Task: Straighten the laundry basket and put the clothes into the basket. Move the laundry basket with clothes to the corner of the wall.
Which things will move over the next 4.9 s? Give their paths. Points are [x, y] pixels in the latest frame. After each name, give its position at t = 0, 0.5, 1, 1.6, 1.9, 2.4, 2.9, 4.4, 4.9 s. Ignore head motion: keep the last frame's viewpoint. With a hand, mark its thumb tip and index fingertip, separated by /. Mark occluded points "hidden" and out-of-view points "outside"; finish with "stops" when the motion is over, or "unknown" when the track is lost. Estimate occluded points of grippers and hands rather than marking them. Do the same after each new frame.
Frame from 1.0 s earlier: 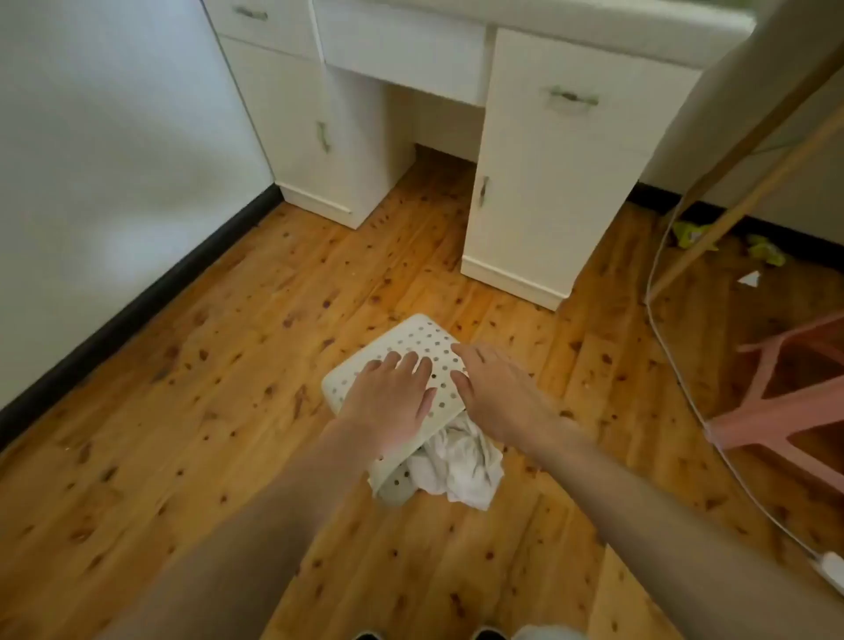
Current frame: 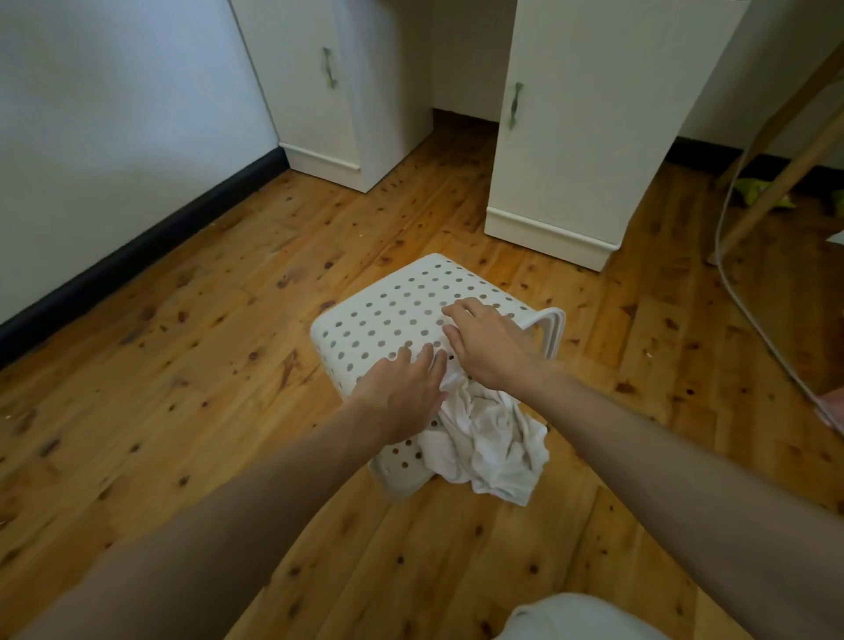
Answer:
white perforated laundry basket: [425, 354] [425, 354] [425, 354] [434, 348] [429, 353] [435, 358] [426, 366] [417, 354] [373, 319]
crumpled white garment: [485, 442] [485, 442] [485, 442] [471, 428] [464, 368] [417, 368] [427, 412] [414, 392] [364, 352]
left hand: [448, 390]/[440, 343] [411, 418]/[445, 344] [406, 406]/[447, 341] [398, 386]/[435, 321] [379, 341]/[408, 285] [334, 375]/[359, 357] [330, 378]/[346, 359] [296, 343]/[300, 314] [238, 310]/[243, 284]
right hand: [448, 323]/[446, 307] [465, 388]/[483, 382] [486, 475]/[457, 419] [491, 436]/[478, 410] [463, 354]/[471, 323] [393, 341]/[407, 309] [404, 405]/[412, 365] [527, 255]/[515, 260] [476, 209]/[463, 215]

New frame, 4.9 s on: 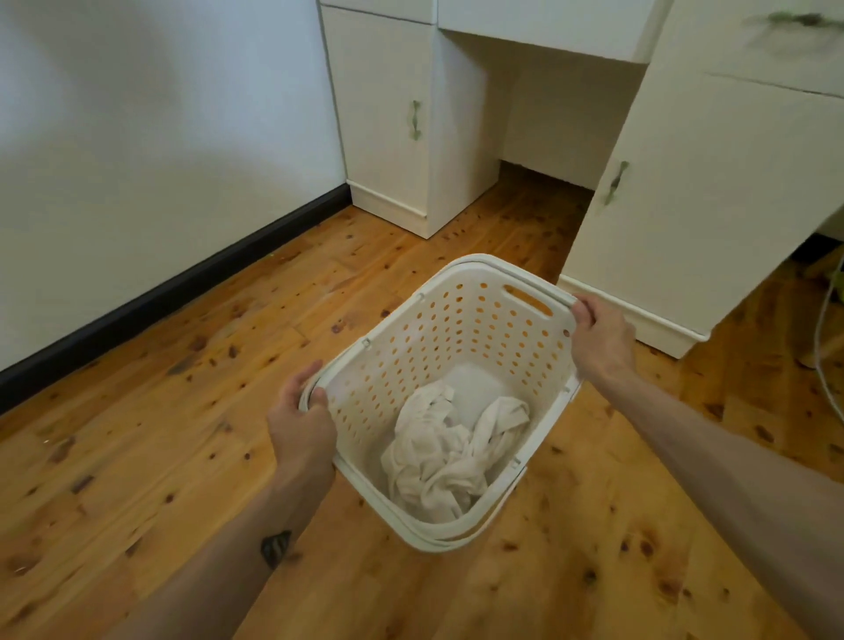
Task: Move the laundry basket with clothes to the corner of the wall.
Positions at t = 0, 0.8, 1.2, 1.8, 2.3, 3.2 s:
white perforated laundry basket: [446, 399] [291, 163] [290, 164] [305, 176] [312, 180] [317, 181]
crumpled white garment: [446, 451] [286, 203] [296, 196] [306, 206] [314, 209] [314, 203]
left hand: [316, 387]/[325, 359] [150, 134]/[148, 116] [195, 150]/[192, 134] [220, 164]/[220, 148] [235, 168]/[234, 152] [242, 167]/[240, 158]
right hand: [581, 300]/[565, 303] [402, 84]/[398, 92] [378, 105]/[372, 111] [379, 122]/[375, 127] [386, 132]/[384, 138] [383, 138]/[385, 149]

